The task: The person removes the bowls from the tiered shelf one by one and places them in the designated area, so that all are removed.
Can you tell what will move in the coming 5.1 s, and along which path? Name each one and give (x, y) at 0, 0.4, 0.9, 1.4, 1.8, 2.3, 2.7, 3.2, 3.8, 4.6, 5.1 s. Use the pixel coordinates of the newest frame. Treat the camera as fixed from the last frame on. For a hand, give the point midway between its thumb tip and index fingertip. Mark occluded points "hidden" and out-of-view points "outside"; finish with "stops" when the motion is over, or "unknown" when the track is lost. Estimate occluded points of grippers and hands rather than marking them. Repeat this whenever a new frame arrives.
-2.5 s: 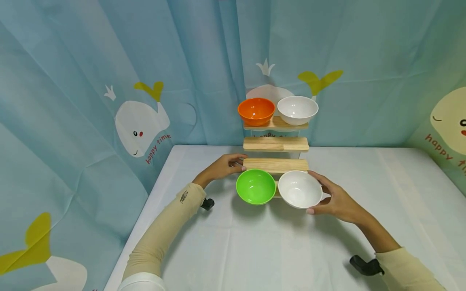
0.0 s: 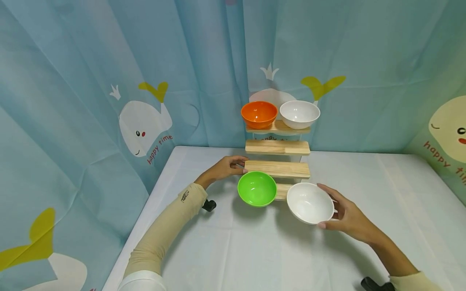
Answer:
white plastic bowl: (310, 203) (313, 206) (309, 214) (296, 223) (291, 227) (284, 230) (274, 232) (266, 232) (255, 237) (241, 237) (235, 234)
right hand: (327, 204) (330, 208) (327, 214) (314, 222) (308, 224) (300, 227) (291, 228) (283, 229) (273, 235) (258, 236) (252, 233)

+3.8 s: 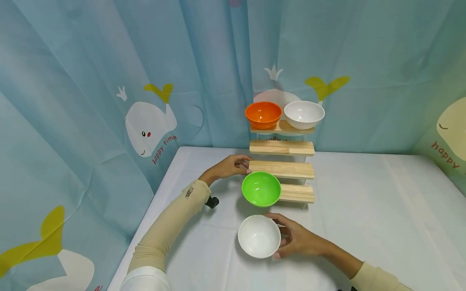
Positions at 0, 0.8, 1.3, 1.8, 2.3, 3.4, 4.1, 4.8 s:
white plastic bowl: (259, 237) (245, 237) (239, 234) (236, 232) stops
right hand: (278, 235) (262, 236) (256, 233) (253, 231) (252, 230) (254, 230) (275, 232) (302, 210)

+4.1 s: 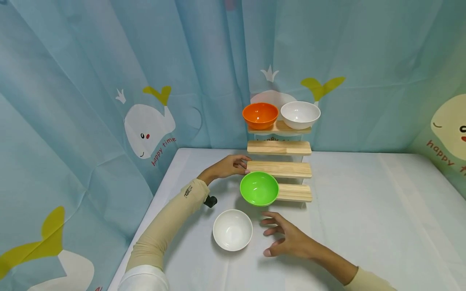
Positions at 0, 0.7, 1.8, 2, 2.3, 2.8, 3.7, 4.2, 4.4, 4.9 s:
right hand: (273, 231) (299, 209) (279, 187) (277, 187) (274, 188) stops

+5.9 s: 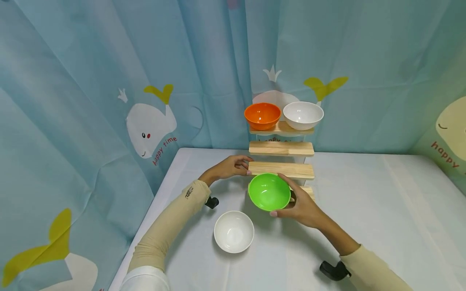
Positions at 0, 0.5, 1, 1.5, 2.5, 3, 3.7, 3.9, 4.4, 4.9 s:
green plastic bowl: (269, 192) (275, 198) (280, 203) (284, 211) (281, 226) (280, 231) (280, 233) stops
right hand: (283, 192) (288, 198) (294, 203) (300, 210) (296, 223) (296, 227) (295, 231) stops

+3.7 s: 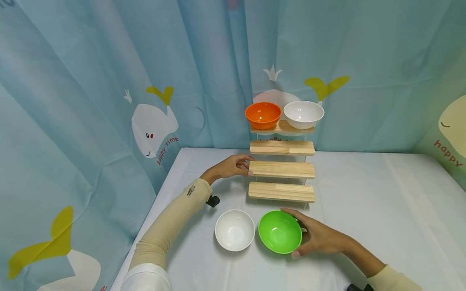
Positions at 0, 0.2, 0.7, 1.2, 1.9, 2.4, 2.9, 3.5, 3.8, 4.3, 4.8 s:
right hand: (296, 229) (297, 229) (297, 229) (298, 230) (297, 232) (305, 222) (321, 203) (341, 155) (344, 124) (332, 103) (323, 104)

